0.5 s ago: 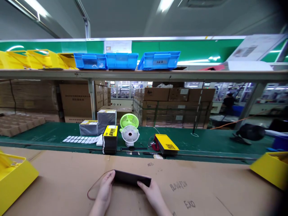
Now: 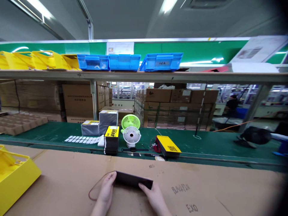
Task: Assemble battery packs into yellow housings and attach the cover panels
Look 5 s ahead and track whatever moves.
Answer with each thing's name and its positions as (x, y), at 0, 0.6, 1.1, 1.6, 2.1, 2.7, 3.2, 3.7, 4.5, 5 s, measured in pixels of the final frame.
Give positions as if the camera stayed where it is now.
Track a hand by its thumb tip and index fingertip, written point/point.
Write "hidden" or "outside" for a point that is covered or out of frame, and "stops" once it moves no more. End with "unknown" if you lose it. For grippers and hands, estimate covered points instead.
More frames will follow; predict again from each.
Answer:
yellow housing with circuit board: (14, 177) (14, 177) (14, 177) (11, 178) (116, 186) (138, 205) (138, 205) (146, 214) stops
wired yellow-and-black QR panel: (134, 181) (133, 181) (133, 180) (152, 164) (152, 152) (131, 156) (133, 161) (132, 171) (132, 173) (131, 175)
left hand: (116, 173)/(117, 171) (117, 172)/(118, 171) (73, 180)/(74, 172) (43, 175)/(47, 164) (99, 166)/(100, 153) (118, 160)/(119, 156) (117, 163)/(121, 161) (116, 179)/(125, 165) (118, 171)/(125, 165) (119, 165)/(123, 164)
right hand: (141, 183)/(140, 178) (141, 182)/(140, 177) (141, 183)/(138, 183) (156, 171)/(157, 170) (159, 158)/(159, 151) (141, 156)/(140, 154) (142, 160)/(141, 142) (137, 169)/(138, 171) (136, 168)/(140, 171) (125, 172)/(129, 174)

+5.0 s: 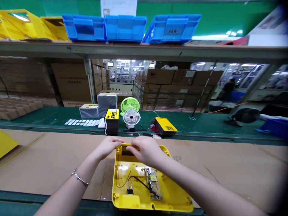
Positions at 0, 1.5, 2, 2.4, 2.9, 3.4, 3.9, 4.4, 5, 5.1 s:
yellow housing with circuit board: (150, 180) (149, 172) (139, 157) (139, 156) (139, 156) (134, 154) stops
wired yellow-and-black QR panel: (134, 151) (137, 139) (136, 148) (138, 149) (137, 148) (136, 147) (134, 145) stops
yellow adhesive cover label: (112, 114) (112, 114) (112, 114) (112, 114) (113, 116) (138, 145) (141, 176) (143, 174) (142, 176) (140, 171)
white 3M backing paper: hidden hidden hidden hidden hidden (138, 144) (141, 176) (143, 174) (142, 176) (140, 171)
left hand: (123, 143)/(126, 142) (115, 144)/(121, 143) (122, 156)/(123, 138) (126, 134)/(123, 135) (110, 127)/(111, 122) (121, 124)/(115, 112) (144, 164)/(150, 153) (136, 159)/(158, 168) (133, 157)/(157, 165) (128, 151)/(155, 161)
right hand: (129, 149)/(133, 150) (155, 141)/(153, 143) (152, 153)/(151, 145) (146, 139)/(145, 135) (148, 135)/(146, 137) (158, 130)/(154, 126) (150, 149)/(149, 147) (151, 146)/(150, 142) (157, 156)/(154, 159) (163, 159)/(160, 163)

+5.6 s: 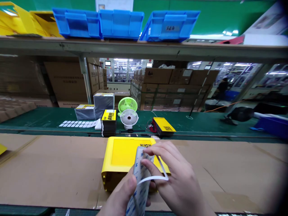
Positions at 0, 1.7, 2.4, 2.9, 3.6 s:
yellow adhesive cover label: (140, 183) (127, 170) (137, 150) (139, 150) (136, 151)
left hand: (130, 171)/(147, 169) (102, 150)/(120, 137) (132, 168)/(131, 141) (136, 169)/(135, 143) (120, 159)/(119, 138)
right hand: (146, 160)/(146, 154) (189, 192)/(199, 176) (155, 162)/(153, 147) (159, 164)/(156, 152) (150, 138)/(148, 138)

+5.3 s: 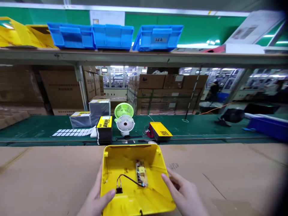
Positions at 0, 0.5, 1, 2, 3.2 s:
yellow housing with circuit board: (135, 179) (187, 160) (239, 152) stops
wired yellow-and-black QR panel: (160, 129) (160, 129) (160, 129) (147, 142) (128, 189)
left hand: (113, 184)/(106, 165) (133, 177)/(138, 173) (135, 180)/(136, 178) (133, 179)/(135, 175) (117, 169)/(136, 178)
right hand: (162, 177)/(160, 173) (173, 179)/(167, 169) unknown

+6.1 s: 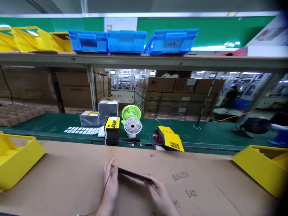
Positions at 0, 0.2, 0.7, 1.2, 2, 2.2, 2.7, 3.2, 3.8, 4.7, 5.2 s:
wired yellow-and-black QR panel: (131, 174) (137, 178) (145, 175) (176, 170) (155, 152) (139, 149) (139, 156) (136, 166) (136, 170) (141, 169) (141, 163)
yellow housing with circuit board: (16, 160) (16, 160) (16, 160) (14, 158) (120, 185) (132, 195) (132, 195) (154, 203) (155, 208) (157, 213) (141, 180)
left hand: (117, 165)/(115, 160) (114, 164)/(121, 164) (111, 166)/(114, 171) (37, 159)/(24, 157) (106, 151)/(108, 142) (115, 149)/(116, 144) (118, 154)/(123, 150) (122, 165)/(129, 156) (123, 167)/(127, 154) (119, 164)/(123, 162) (112, 176)/(122, 172)
right hand: (146, 179)/(139, 175) (151, 183)/(145, 180) (156, 183)/(152, 180) (183, 181)/(182, 178) (167, 158)/(165, 153) (154, 152)/(151, 150) (156, 160)/(153, 159) (146, 163)/(134, 151) (137, 165)/(139, 163) (160, 165)/(156, 162) (165, 182)/(164, 181)

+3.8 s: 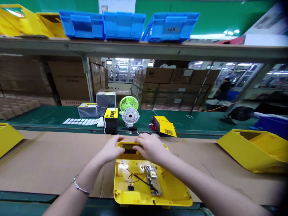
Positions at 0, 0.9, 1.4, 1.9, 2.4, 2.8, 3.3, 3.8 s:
wired yellow-and-black QR panel: (135, 149) (139, 149) (139, 142) (141, 146) (140, 146) (140, 146) (139, 142) (139, 142)
yellow housing with circuit board: (151, 176) (152, 180) (139, 157) (141, 158) (141, 158) (140, 159) (138, 156) (138, 156)
yellow adhesive cover label: (111, 113) (111, 113) (111, 113) (111, 113) (111, 113) (117, 106) (137, 178) (147, 178)
left hand: (123, 149)/(127, 139) (119, 147)/(123, 145) (114, 155)/(122, 151) (127, 132)/(125, 133) (111, 127)/(111, 118) (103, 112)/(98, 108) (143, 156)/(140, 140) (139, 159)/(161, 166)
right hand: (135, 147)/(137, 145) (156, 146)/(152, 144) (159, 157)/(159, 157) (148, 147)/(147, 132) (150, 135)/(147, 134) (150, 136)/(148, 136) (145, 151)/(141, 147) (153, 149)/(150, 146)

